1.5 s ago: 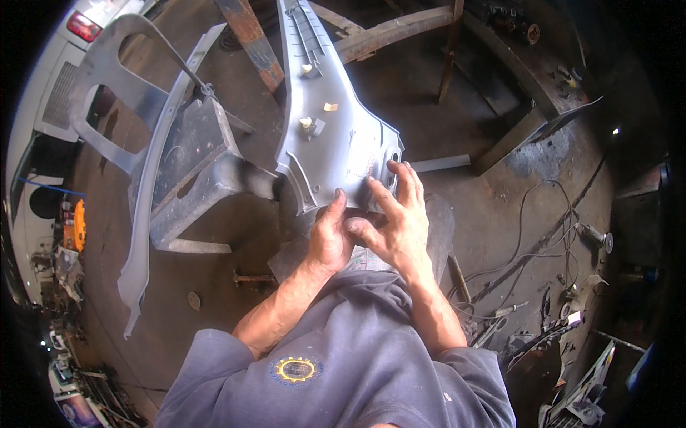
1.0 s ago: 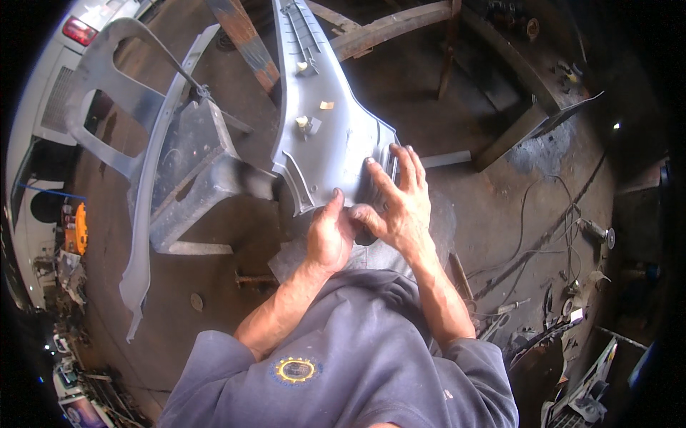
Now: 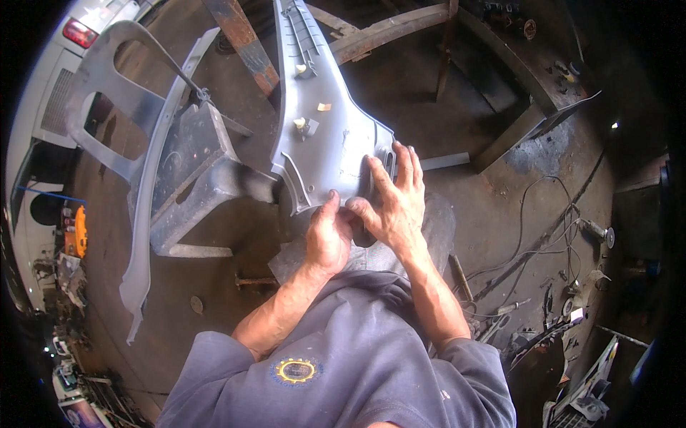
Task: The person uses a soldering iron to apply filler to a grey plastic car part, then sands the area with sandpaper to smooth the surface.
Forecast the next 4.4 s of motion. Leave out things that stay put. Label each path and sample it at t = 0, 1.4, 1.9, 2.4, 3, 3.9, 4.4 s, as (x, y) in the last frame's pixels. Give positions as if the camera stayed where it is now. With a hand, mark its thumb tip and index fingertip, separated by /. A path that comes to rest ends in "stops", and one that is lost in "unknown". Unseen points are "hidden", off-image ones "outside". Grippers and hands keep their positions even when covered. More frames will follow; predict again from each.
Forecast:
square metal mixing plate: hidden (322, 272) (400, 292) (487, 288) (482, 285) (455, 257) (486, 295)
left hand: (326, 192)/(353, 190) (306, 272)/(304, 259) (405, 279)/(418, 266) (492, 279)/(493, 281) (486, 277)/(485, 277) (457, 247)/(460, 250) (489, 290)/(491, 285)
right hand: (346, 203)/(372, 159) (426, 291)/(434, 292) (420, 341)/(426, 333) (414, 392)/(416, 395) (449, 359)/(438, 354) (479, 271)/(481, 270) (475, 338)/(477, 337)

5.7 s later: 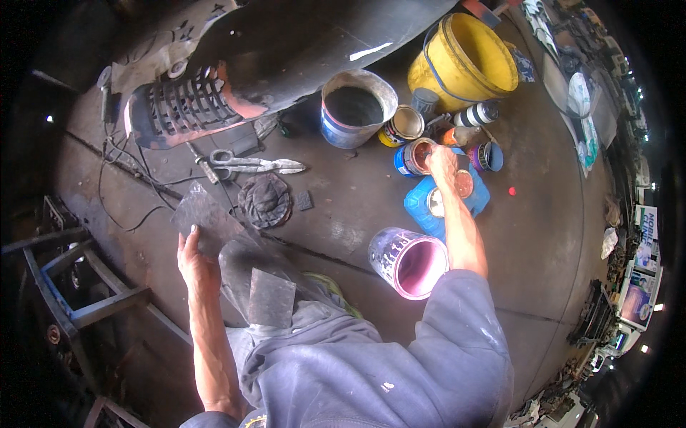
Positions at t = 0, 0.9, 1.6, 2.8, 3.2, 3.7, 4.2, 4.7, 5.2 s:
square metal mixing plate: (204, 218) (258, 196) (297, 173) (326, 165) (286, 173) (292, 170) (319, 164) (307, 160) (265, 175)
thin metal scooping stick: (428, 153) (427, 154) (461, 144) (423, 153) (424, 153) (442, 152) (406, 158) (363, 169) (323, 168)
left hand: (193, 227)/(191, 217) (244, 201)/(242, 190) (289, 177)/(277, 171) (310, 172)/(304, 153) (270, 182)/(263, 165) (278, 176)/(272, 162) (301, 170)/(295, 158) (283, 176)/(282, 148) (252, 191)/(246, 165)
right hand: (431, 155)/(433, 153) (430, 155)/(432, 154) (470, 150)/(472, 146) (423, 167)/(423, 160) (428, 155)/(428, 152) (449, 156)/(451, 153) (417, 165)/(422, 153) (372, 179)/(376, 176) (339, 175)/(330, 167)

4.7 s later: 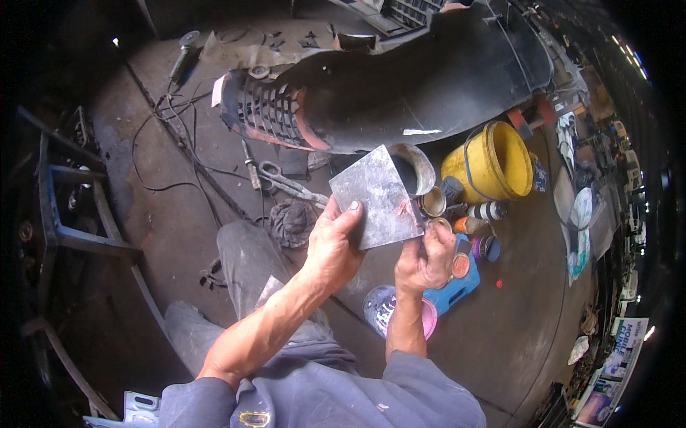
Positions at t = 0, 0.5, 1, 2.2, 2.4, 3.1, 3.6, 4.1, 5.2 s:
square metal mixing plate: (376, 199) (339, 198) (314, 197) (294, 180) (285, 181) (247, 170) (182, 202) (184, 204) (260, 186)
thin metal scooping stick: (415, 219) (383, 210) (364, 207) (349, 175) (341, 178) (333, 179) (444, 198) hidden (461, 190)
left hand: (357, 204)/(357, 183) (326, 205)/(324, 184) (299, 203)/(290, 178) (282, 188)/(269, 166) (272, 188)/(262, 165) (229, 179)/(221, 161) (171, 211)/(168, 200) (172, 211)/(168, 196) (253, 190)/(247, 179)
right hand: (417, 230)/(425, 226) (390, 220)/(392, 210) (375, 216)/(379, 207) (359, 195)/(357, 180) (355, 193)/(351, 180) (346, 194)/(339, 182) (448, 203)/(450, 200) (436, 197)/(435, 197) (471, 194)/(473, 190)

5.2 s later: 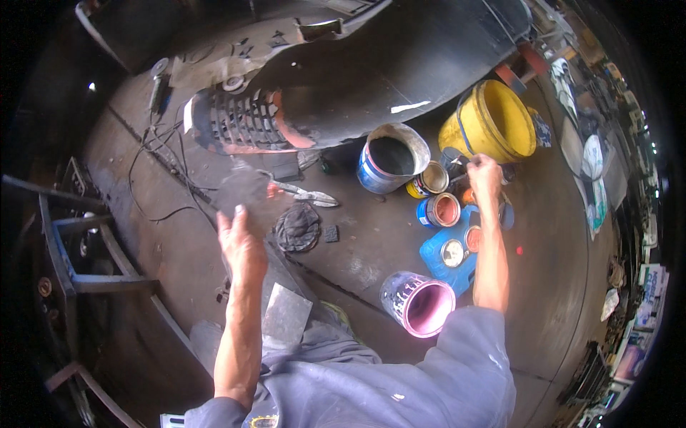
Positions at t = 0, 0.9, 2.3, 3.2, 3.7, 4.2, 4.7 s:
square metal mixing plate: (247, 199) (315, 168) (176, 247) (164, 320) (170, 388) outside outside
square metal scraper sheet: (286, 315) (286, 315) (286, 315) (277, 325) (164, 330) outside outside
thin metal scooping stick: (460, 160) (388, 177) (404, 212) hidden hidden hidden hidden
left hand: (239, 206)/(234, 195) (290, 184)/(287, 150) (165, 261)/(163, 245) (173, 333)/(172, 333) (177, 396)/(168, 387) outside outside
right hand: (471, 163)/(472, 159) (378, 189)/(399, 182) (404, 216)/(403, 212) (295, 307)/(284, 272) (174, 282)/(163, 275) (182, 396)/(178, 421) (184, 413)/(160, 412)

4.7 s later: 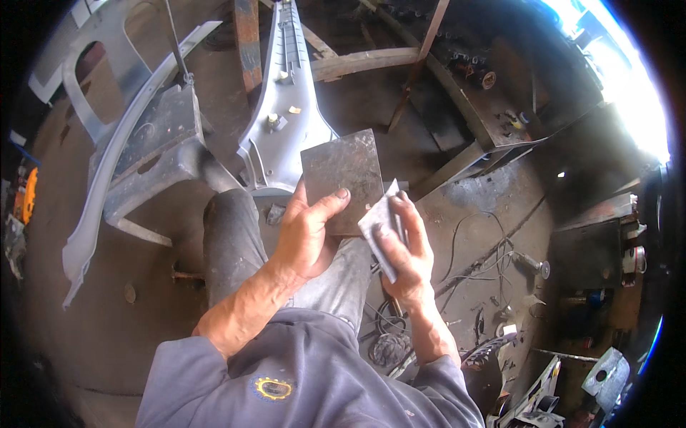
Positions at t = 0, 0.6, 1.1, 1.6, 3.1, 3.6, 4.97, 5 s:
square metal mixing plate: (343, 182) (300, 182) (319, 181) (327, 188) (293, 192) (329, 197) (305, 199) (311, 202)
square metal scraper sheet: (384, 228) (356, 217) (357, 228) (353, 221) (359, 209) (350, 216) (390, 215) (378, 218)
left hand: (343, 192)/(343, 163) (297, 193)/(293, 159) (311, 187)/(315, 144) (317, 213)/(315, 175) (285, 206)/(291, 158) (316, 225)/(314, 187) (300, 216)/(303, 176) (304, 218)/(306, 182)
right hand: (371, 246)/(386, 211) (368, 251)/(351, 225) (367, 245)/(359, 229) (361, 253)/(337, 223) (361, 242)/(341, 221) (367, 252)/(347, 227) (384, 250)/(370, 220) (380, 251)/(367, 219)

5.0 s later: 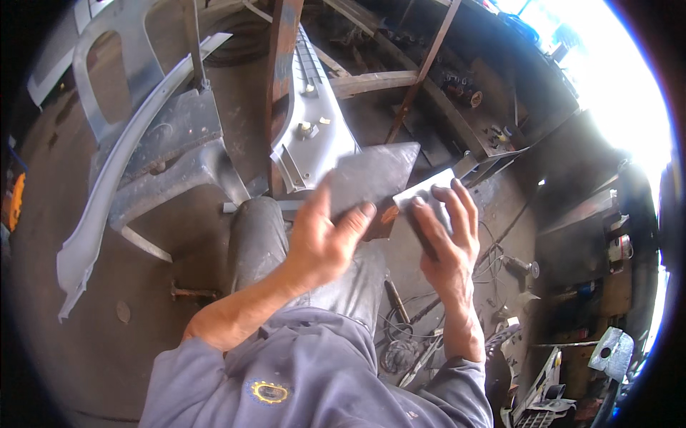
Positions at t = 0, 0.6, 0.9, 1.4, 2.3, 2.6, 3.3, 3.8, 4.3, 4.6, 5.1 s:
square metal mixing plate: (370, 189) (374, 207) (370, 197) (381, 204) (371, 236) (339, 197) (356, 222) (287, 157) (292, 185) (294, 179) (293, 177)
square metal scraper sheet: (424, 203) (419, 227) (431, 226) (426, 232) (403, 272) (364, 301) stops
left hand: (364, 204)/(364, 173) (372, 212)/(370, 181) (371, 206)/(365, 177) (380, 210)/(379, 175) (369, 239)/(370, 214) (339, 203)/(335, 177) (354, 213)/(359, 195) (272, 147)/(299, 148) (273, 185)/(297, 180) (277, 175)/(297, 171) (276, 174)/(298, 170)
right hand: (416, 240)/(414, 206) (414, 265)/(408, 231) (421, 259)/(408, 231) (410, 260)/(411, 235) (392, 293)/(395, 260) (363, 300)/(379, 276) (386, 275)/(376, 239) (379, 248)/(365, 213) (357, 159)/(347, 141) (352, 162)/(343, 143) (344, 189)/(335, 165)

